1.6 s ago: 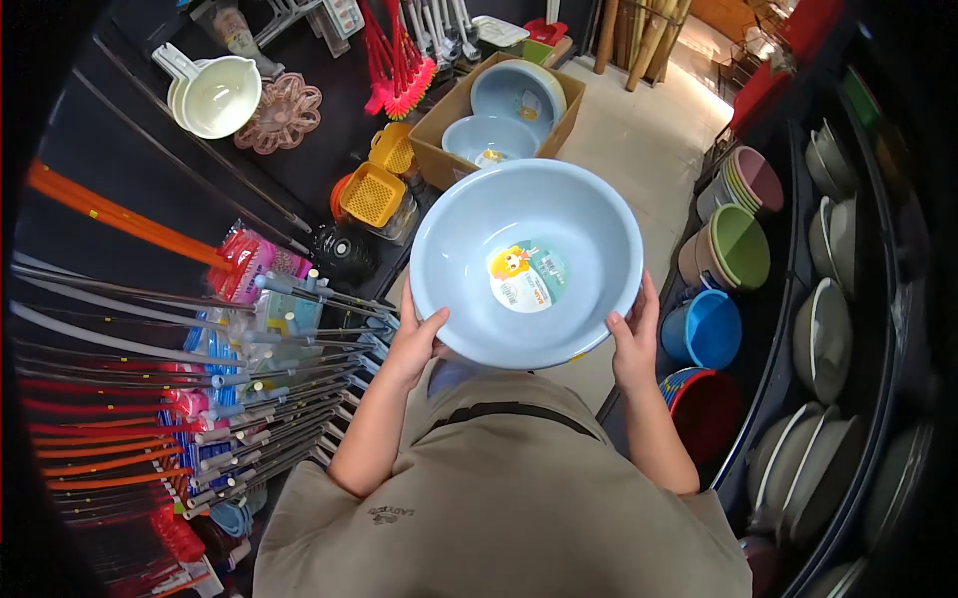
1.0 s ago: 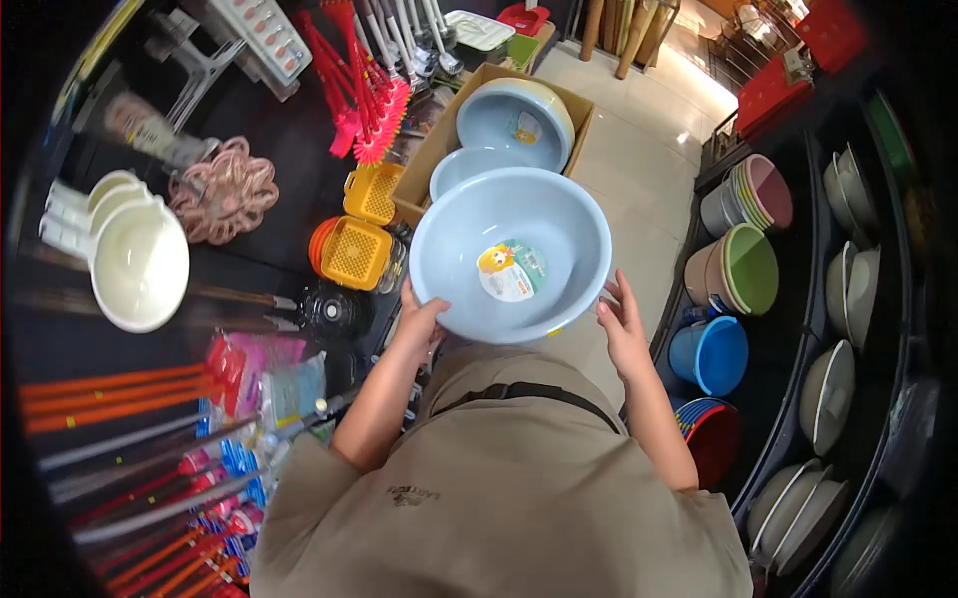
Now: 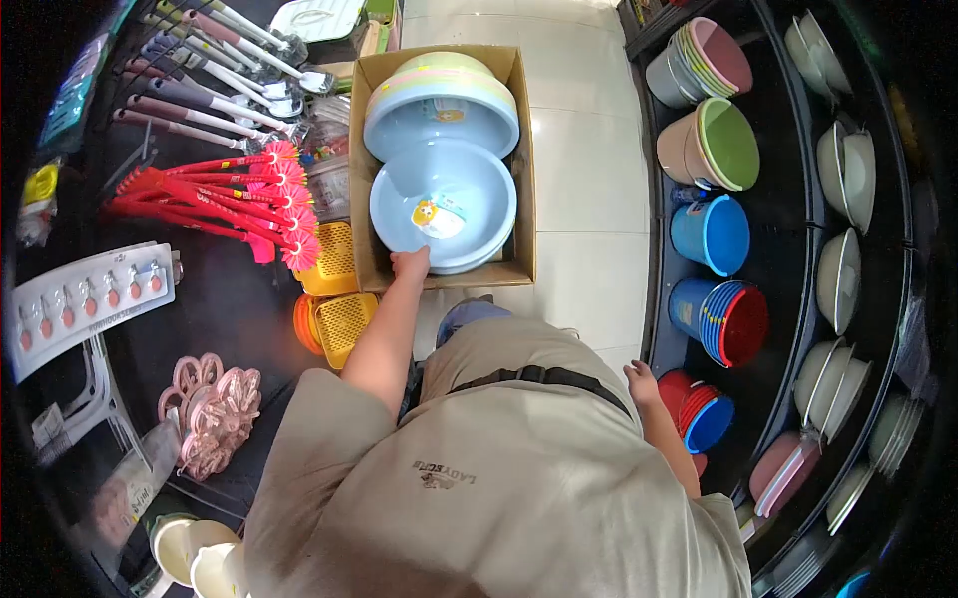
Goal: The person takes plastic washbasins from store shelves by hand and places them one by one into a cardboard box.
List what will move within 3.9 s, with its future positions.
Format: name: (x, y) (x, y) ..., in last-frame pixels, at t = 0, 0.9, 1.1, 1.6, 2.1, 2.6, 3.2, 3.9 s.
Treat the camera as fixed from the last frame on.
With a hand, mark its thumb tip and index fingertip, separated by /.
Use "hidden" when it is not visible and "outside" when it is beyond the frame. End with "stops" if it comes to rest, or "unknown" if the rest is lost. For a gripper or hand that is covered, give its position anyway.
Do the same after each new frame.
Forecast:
left hand: (424, 249)/(397, 254) (658, 388)/(651, 402) (711, 496)/(696, 506) (696, 560)/(682, 562) (701, 574)/(687, 582) (687, 569)/(679, 567) (721, 563)/(713, 562) (728, 548)/(726, 547)
right hand: (624, 366)/(631, 360) (677, 514)/(653, 504) (668, 561)/(660, 558) (699, 568)/(694, 562) (706, 568)/(711, 560) (730, 564)/(735, 552) (744, 550)/(747, 538) (736, 565)/(739, 560)

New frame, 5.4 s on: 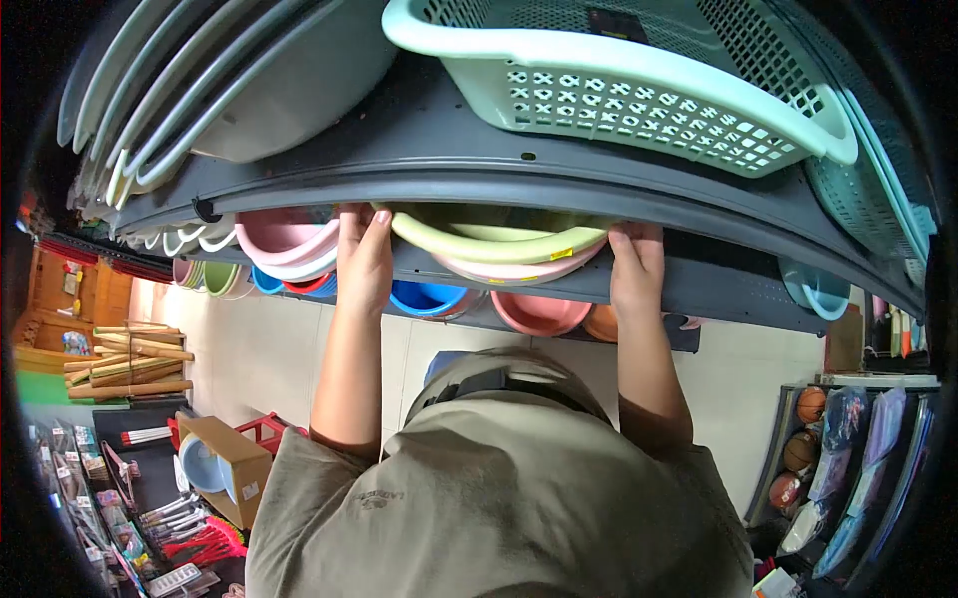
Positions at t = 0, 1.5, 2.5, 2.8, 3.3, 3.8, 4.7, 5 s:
light green plastic washbasin: (497, 232) (245, 532) (213, 507) (253, 543) (288, 565) (253, 540) (214, 494) (200, 489)
left hand: (383, 215)/(372, 182) (263, 584)/(256, 574) (244, 560)/(249, 558) (288, 590)/(295, 587) unknown
right hand: (608, 231)/(626, 193) (255, 552)/(226, 489) (201, 503)/(178, 463) (237, 536)/(207, 502) (265, 559)/(237, 531) (233, 532)/(207, 501) (197, 473)/(189, 459) (186, 479)/(180, 463)

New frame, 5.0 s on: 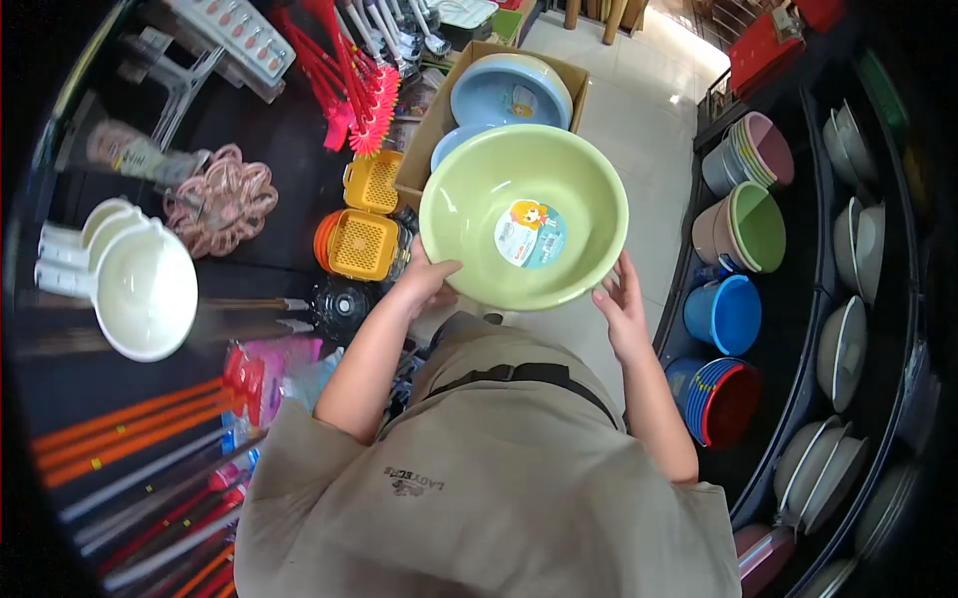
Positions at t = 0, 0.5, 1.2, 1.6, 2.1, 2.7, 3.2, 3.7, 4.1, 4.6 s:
light green plastic washbasin: (524, 217) (481, 153) (490, 160) (494, 170) stops
left hand: (457, 266)/(434, 235) (440, 180)/(423, 172) (466, 173)/(455, 178) (467, 187)/(465, 191) (589, 340)/(584, 333) (635, 504)/(636, 500) (663, 558)/(661, 556) (671, 591)/(668, 589) outside outside
right hand: (596, 293)/(620, 251) (585, 280)/(600, 274) (583, 372)/(591, 373) (585, 374)/(594, 370) (548, 505)/(549, 503) (508, 520)/(506, 517) (527, 546)/(524, 543) (573, 577)/(563, 574) outside outside

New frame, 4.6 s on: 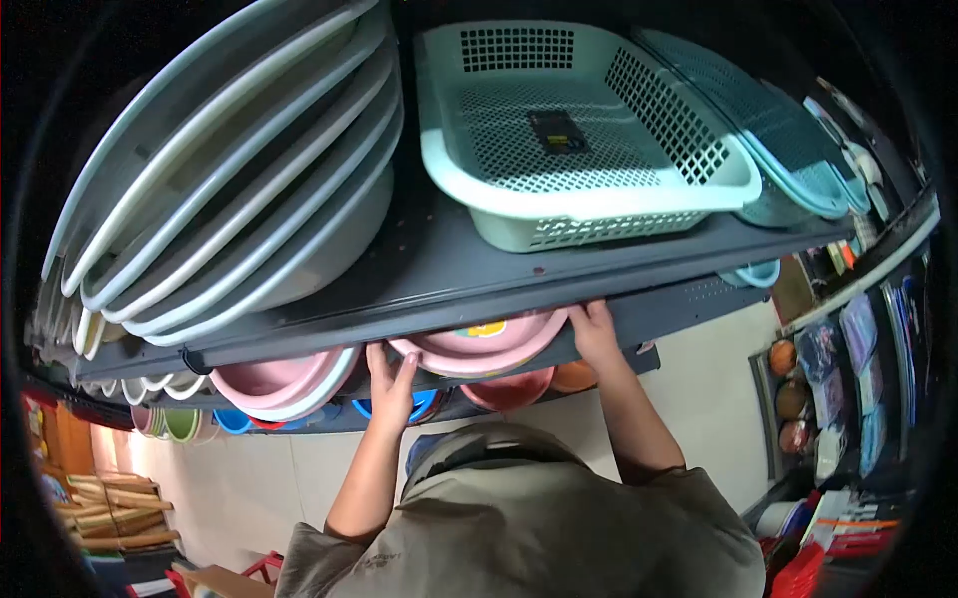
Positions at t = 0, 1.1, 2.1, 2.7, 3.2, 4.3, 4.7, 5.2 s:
pink plastic washbasin: (479, 338) (482, 438) outside outside (249, 593) outside outside outside
left hand: (411, 356)/(381, 325) (399, 504)/(308, 450) outside outside outside outside outside outside
right hand: (568, 304)/(575, 281) (639, 395)/(634, 319) outside/(315, 567) (270, 525)/(259, 503) (237, 522)/(229, 498) outside outside outside

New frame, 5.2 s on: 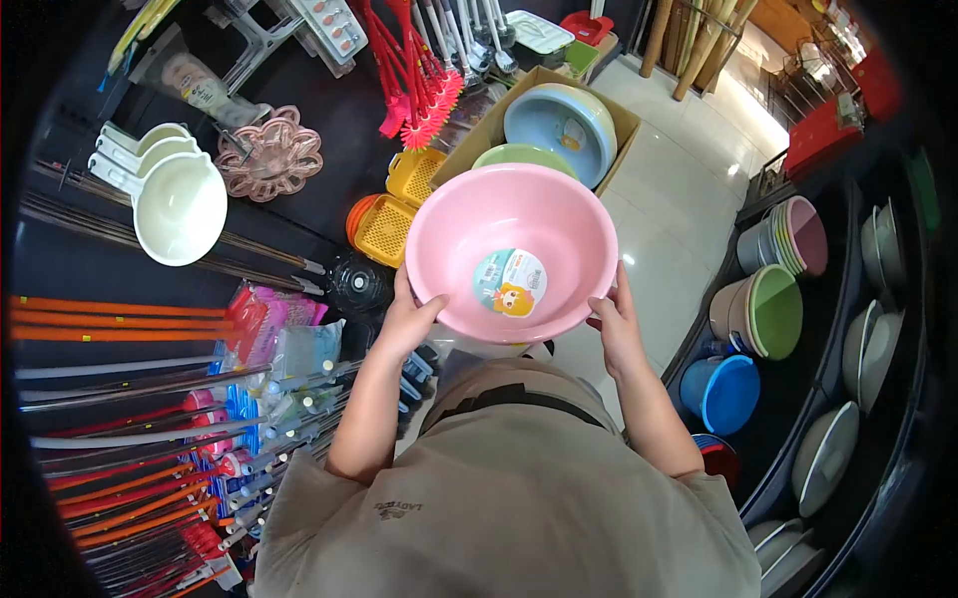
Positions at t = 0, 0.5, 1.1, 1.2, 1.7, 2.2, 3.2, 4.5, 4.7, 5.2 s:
pink plastic washbasin: (512, 254) (528, 221) (527, 164) (526, 167) (527, 180) (527, 185) (531, 208) stops
left hand: (449, 303)/(414, 262) (467, 260)/(436, 239) (483, 179)/(464, 167) (485, 179)/(466, 166) (491, 186)/(477, 178) (490, 197)/(476, 187) (541, 389)/(554, 379) (570, 580)/(577, 573) outside outside
right hand: (599, 302)/(621, 268) (603, 258)/(614, 232) (618, 232)/(639, 230) (615, 251)/(634, 255) (535, 401)/(556, 408) (554, 340)/(570, 346) (435, 481)/(443, 482) (443, 554)/(435, 551) (454, 578)/(446, 574) outside

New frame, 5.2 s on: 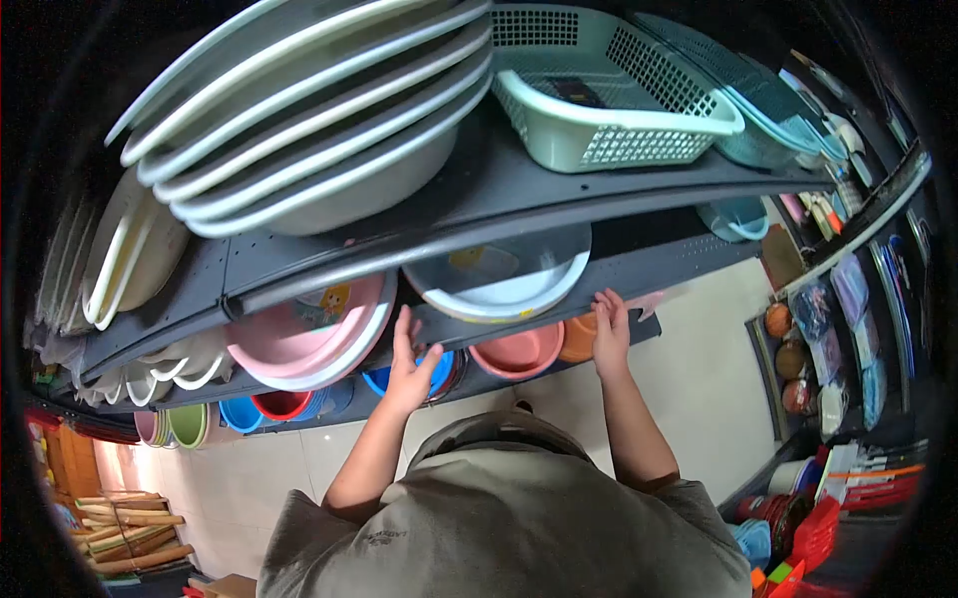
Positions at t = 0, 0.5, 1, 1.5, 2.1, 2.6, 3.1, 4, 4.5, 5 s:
light blue plastic washbasin: (498, 275) (514, 287) (520, 285) (541, 273) (556, 294) (488, 464) (411, 582) (333, 538) (320, 574) outside
left hand: (435, 350)/(404, 311) (440, 304)/(410, 282) (442, 295)/(412, 272) (450, 284)/(397, 256) (485, 375)/(384, 312) (452, 531)/(328, 516) outside (376, 566)/outside (375, 591)/outside outside
right hand: (599, 309)/(604, 294) (584, 266)/(585, 246) (580, 268)/(581, 242) (608, 250)/(606, 228) (673, 253)/(649, 221) (647, 367)/(614, 313) (484, 518)/(468, 451) (365, 503)/(334, 429) (332, 541)/(288, 486) outside/(266, 583)

